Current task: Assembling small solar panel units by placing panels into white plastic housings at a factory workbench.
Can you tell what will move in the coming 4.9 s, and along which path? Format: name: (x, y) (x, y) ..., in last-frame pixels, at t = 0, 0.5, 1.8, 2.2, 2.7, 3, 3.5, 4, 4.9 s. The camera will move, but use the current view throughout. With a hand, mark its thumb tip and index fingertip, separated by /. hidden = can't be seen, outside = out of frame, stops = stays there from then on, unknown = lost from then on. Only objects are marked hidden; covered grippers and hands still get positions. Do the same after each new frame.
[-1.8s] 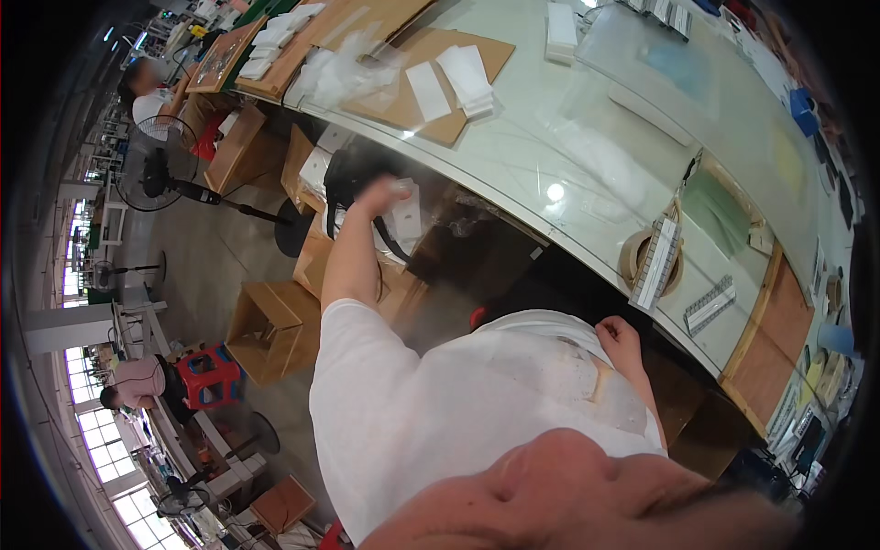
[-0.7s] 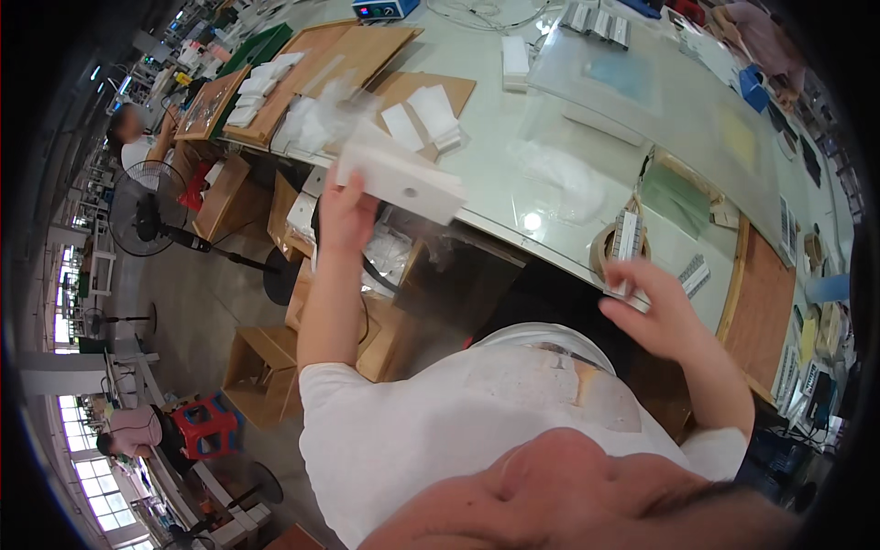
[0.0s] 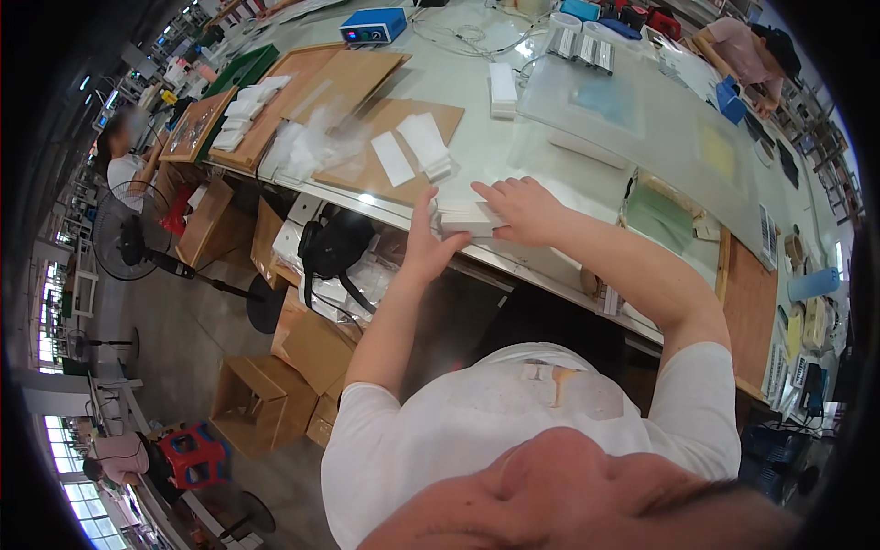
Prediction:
stack of white backing sheets: (470, 220) (479, 220) (481, 225) (487, 221) (491, 218) (499, 244) (510, 239) (539, 284) (517, 264)
left hand: (468, 238)/(434, 191) (467, 234)/(437, 197) (462, 252)/(426, 204) (479, 241)/(447, 207) (469, 240)/(433, 205) (466, 272)/(471, 222) (483, 242)/(479, 218) (505, 287)/(499, 247) (469, 257)/(470, 217)
right hand: (503, 238)/(479, 191) (512, 237)/(497, 182) (503, 232)/(485, 196) (498, 226)/(525, 166) (521, 222)/(525, 156) (535, 213)/(522, 162) (526, 276)/(542, 183) (543, 296)/(518, 219) (531, 283)/(507, 203)

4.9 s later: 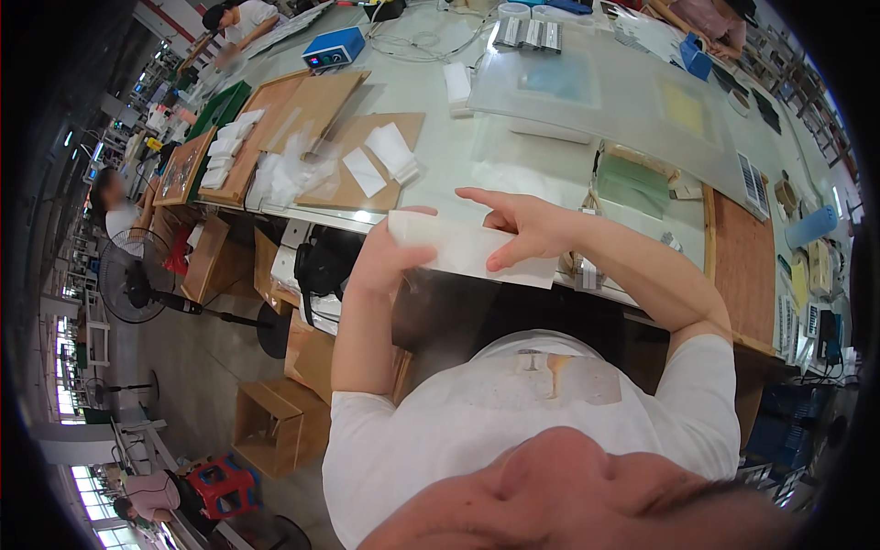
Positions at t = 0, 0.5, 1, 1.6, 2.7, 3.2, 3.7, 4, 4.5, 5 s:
stack of white backing sheets: (470, 249) (467, 237) (457, 207) stops
white backing sheet with hole: hidden hidden hidden (452, 234) (587, 249) (586, 251) (587, 250) (599, 251) hidden hidden
left hand: (433, 251)/(432, 214) (451, 223)/(459, 216) (458, 222)/(439, 207) (437, 222)/(436, 220) (580, 237)/(566, 238) (579, 240)/(565, 240) (579, 238)/(570, 231) (572, 242)/(578, 230) (537, 244)/(538, 237) (532, 253)/(537, 248)
right hand: (494, 267)/(463, 195) (516, 261)/(519, 204) (612, 303)/(609, 272) (623, 305)/(620, 282) (597, 288)/(605, 271) (592, 290)/(602, 276) (592, 296)/(603, 278) (616, 291)/(615, 281) (618, 272)/(624, 259) (623, 273)/(626, 259)

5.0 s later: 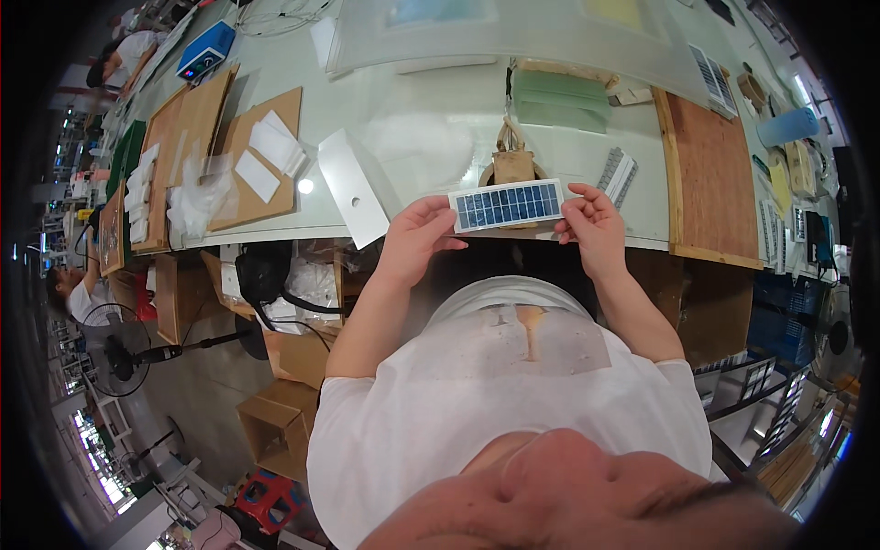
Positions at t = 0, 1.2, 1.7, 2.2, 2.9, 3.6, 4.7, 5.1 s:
small solar cell panel: (506, 205) (506, 204) (506, 205) (506, 203) (746, 127) (720, 85) stops
left hand: (449, 212)/(456, 202) (459, 212)/(453, 203) (460, 211)/(454, 203) (458, 209)/(450, 199) (537, 374)/(533, 379) (494, 416)/(505, 383) (318, 463)/(326, 459) (419, 285)/(421, 258)
right hand: (567, 207)/(568, 188) (564, 206)/(562, 176) (564, 210)/(558, 175) (557, 201)/(556, 190) (755, 150)/(754, 153) (695, 101)/(704, 96) (582, 179)/(572, 165) (547, 234)/(549, 210)

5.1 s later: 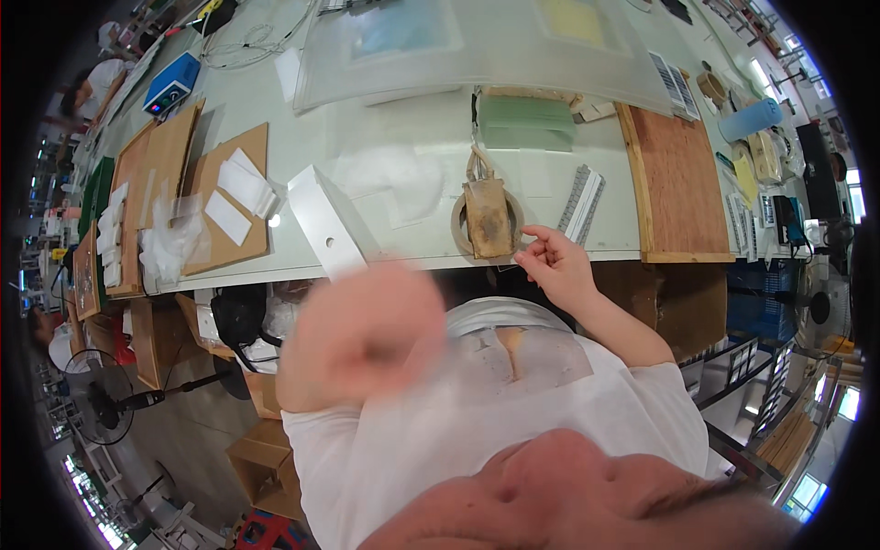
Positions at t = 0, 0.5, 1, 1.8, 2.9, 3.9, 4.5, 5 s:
translucent film strip: hidden (366, 181) (478, 250) (496, 219) (496, 220) (485, 227) (484, 227) hidden
small solar cell panel: (582, 205) (582, 205) (582, 205) (582, 205) (582, 205) (579, 206) (582, 203) (488, 229)
left hand: (406, 333)/(406, 307) (348, 172)/(342, 172) (469, 265)/(476, 261) (478, 184)/(463, 186) (478, 183)/(456, 173) (478, 286)/(489, 280) (476, 287)/(483, 280) (475, 288)/(479, 283)
right hand: (520, 259)/(520, 234) (520, 266)/(523, 242) (498, 253)/(487, 241) (514, 244)/(521, 219) (518, 246)/(524, 219) (576, 199)/(592, 173) (593, 174)/(598, 166) (481, 180)/(480, 173)

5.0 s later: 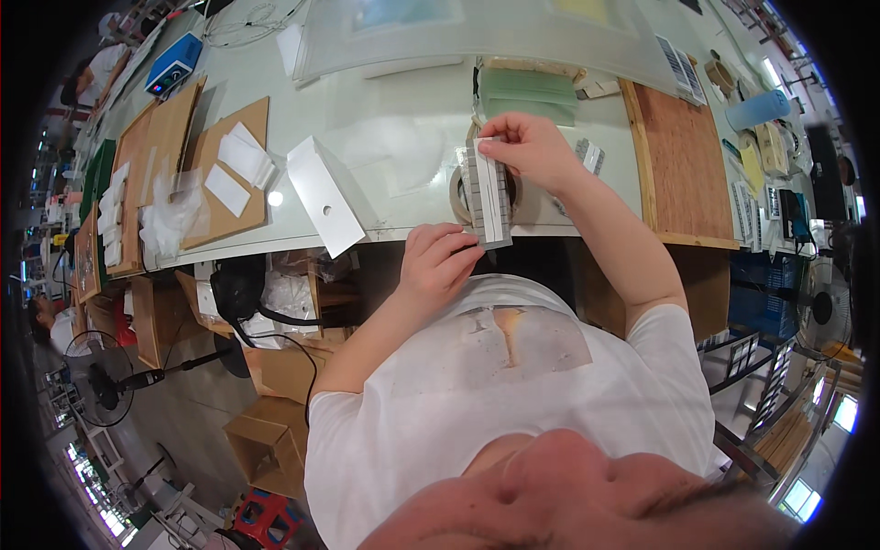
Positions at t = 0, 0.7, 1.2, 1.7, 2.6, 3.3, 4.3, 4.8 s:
white backing sheet with hole: hidden hidden hidden hidden hidden hidden (325, 196) (285, 188)
right hand: (482, 147)/(481, 141) (473, 152)/(474, 148) (473, 152)/(474, 147) (473, 153)/(473, 148) (501, 147)/(492, 144) (498, 149)/(490, 146) (536, 148)/(528, 142) (526, 171)/(520, 161)

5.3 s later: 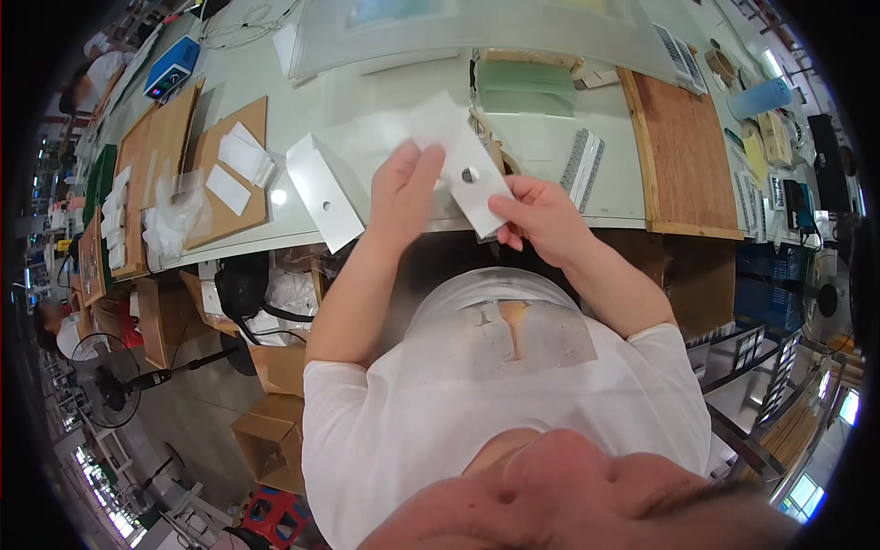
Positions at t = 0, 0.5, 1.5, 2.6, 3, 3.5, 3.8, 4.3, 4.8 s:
white backing sheet with hole: (461, 165) (484, 186) (483, 187) hidden hidden hidden hidden hidden hidden
left hand: (443, 157)/(440, 141) (479, 169)/(451, 178) (479, 173)/(467, 168) (419, 200)/(425, 195) (423, 204)/(426, 197) (427, 209)/(427, 201) stops
right hand: (490, 201)/(481, 201) (502, 234)/(514, 222) (507, 240)/(506, 227) (538, 184)/(537, 172) (537, 186)/(538, 171) (536, 187)/(536, 168) (535, 189)/(537, 167) (540, 190)/(538, 166) (541, 195)/(535, 164)

